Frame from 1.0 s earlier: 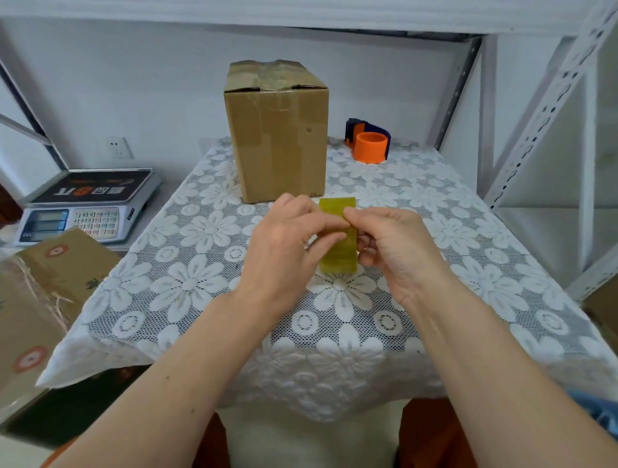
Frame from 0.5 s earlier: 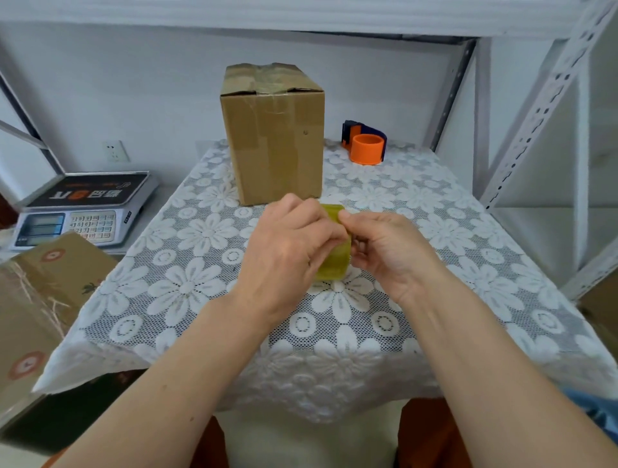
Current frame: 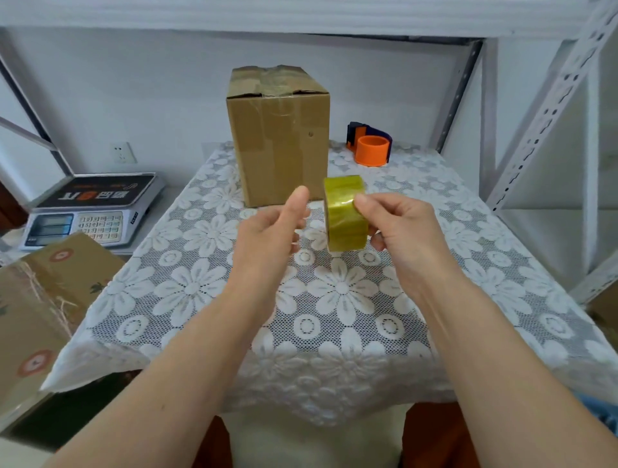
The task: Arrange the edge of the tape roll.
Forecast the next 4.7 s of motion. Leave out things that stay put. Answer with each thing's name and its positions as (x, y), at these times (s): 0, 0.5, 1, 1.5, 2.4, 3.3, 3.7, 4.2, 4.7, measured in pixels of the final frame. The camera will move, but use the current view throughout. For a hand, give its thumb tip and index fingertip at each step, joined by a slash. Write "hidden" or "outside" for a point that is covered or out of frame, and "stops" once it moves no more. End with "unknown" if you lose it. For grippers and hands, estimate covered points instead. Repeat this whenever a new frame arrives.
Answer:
yellow tape roll: (345, 213) (304, 205) (314, 205) (307, 215) (314, 212) (311, 218) (311, 221) (316, 226) (320, 228)
left hand: (307, 189)/(311, 213) (319, 210)/(318, 214) (322, 208)/(330, 218) (301, 202)/(296, 218) (326, 228)/(323, 223) (315, 216)/(316, 224) (312, 219)/(313, 228) (323, 235)/(322, 247) (327, 246)/(297, 240)
right hand: (353, 198)/(347, 201) (332, 205)/(332, 240) (327, 225)/(335, 229) (317, 226)/(326, 231) (331, 218)/(339, 226) (333, 224)/(332, 212) (333, 226)/(331, 227) (333, 236)/(340, 241) (332, 245)/(343, 249)

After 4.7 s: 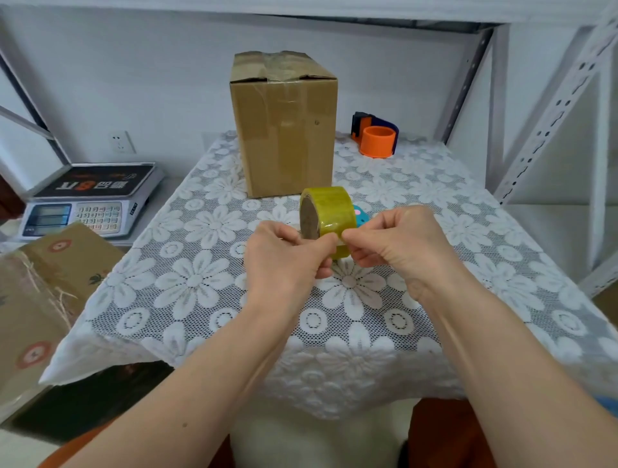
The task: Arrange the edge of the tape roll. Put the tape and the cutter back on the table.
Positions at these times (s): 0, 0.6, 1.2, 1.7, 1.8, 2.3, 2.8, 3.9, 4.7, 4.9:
yellow tape roll: (327, 219) (322, 216) (323, 221) (335, 218) (341, 219) (347, 207) (406, 182) (408, 143) (419, 145) (419, 145)
small teal cutter: (360, 216) (360, 216) (360, 216) (360, 216) (360, 216) (360, 216) (360, 216) (360, 216) (371, 190) (417, 164)
left hand: (335, 238)/(304, 232) (329, 235)/(330, 232) (316, 225)/(316, 225) (310, 201)/(321, 222) (327, 208)/(335, 218) (333, 217)/(344, 206) (338, 206)/(355, 200) (334, 167)/(346, 158) (338, 174)/(350, 171) (351, 169)/(364, 160)
right hand: (340, 238)/(352, 241) (337, 234)/(375, 221) (327, 241)/(320, 220) (338, 219)/(337, 213) (344, 214)/(341, 214) (346, 237)/(341, 195) (401, 207)/(394, 176) (414, 152)/(410, 139) (364, 198)/(368, 189) (411, 168)/(426, 166)

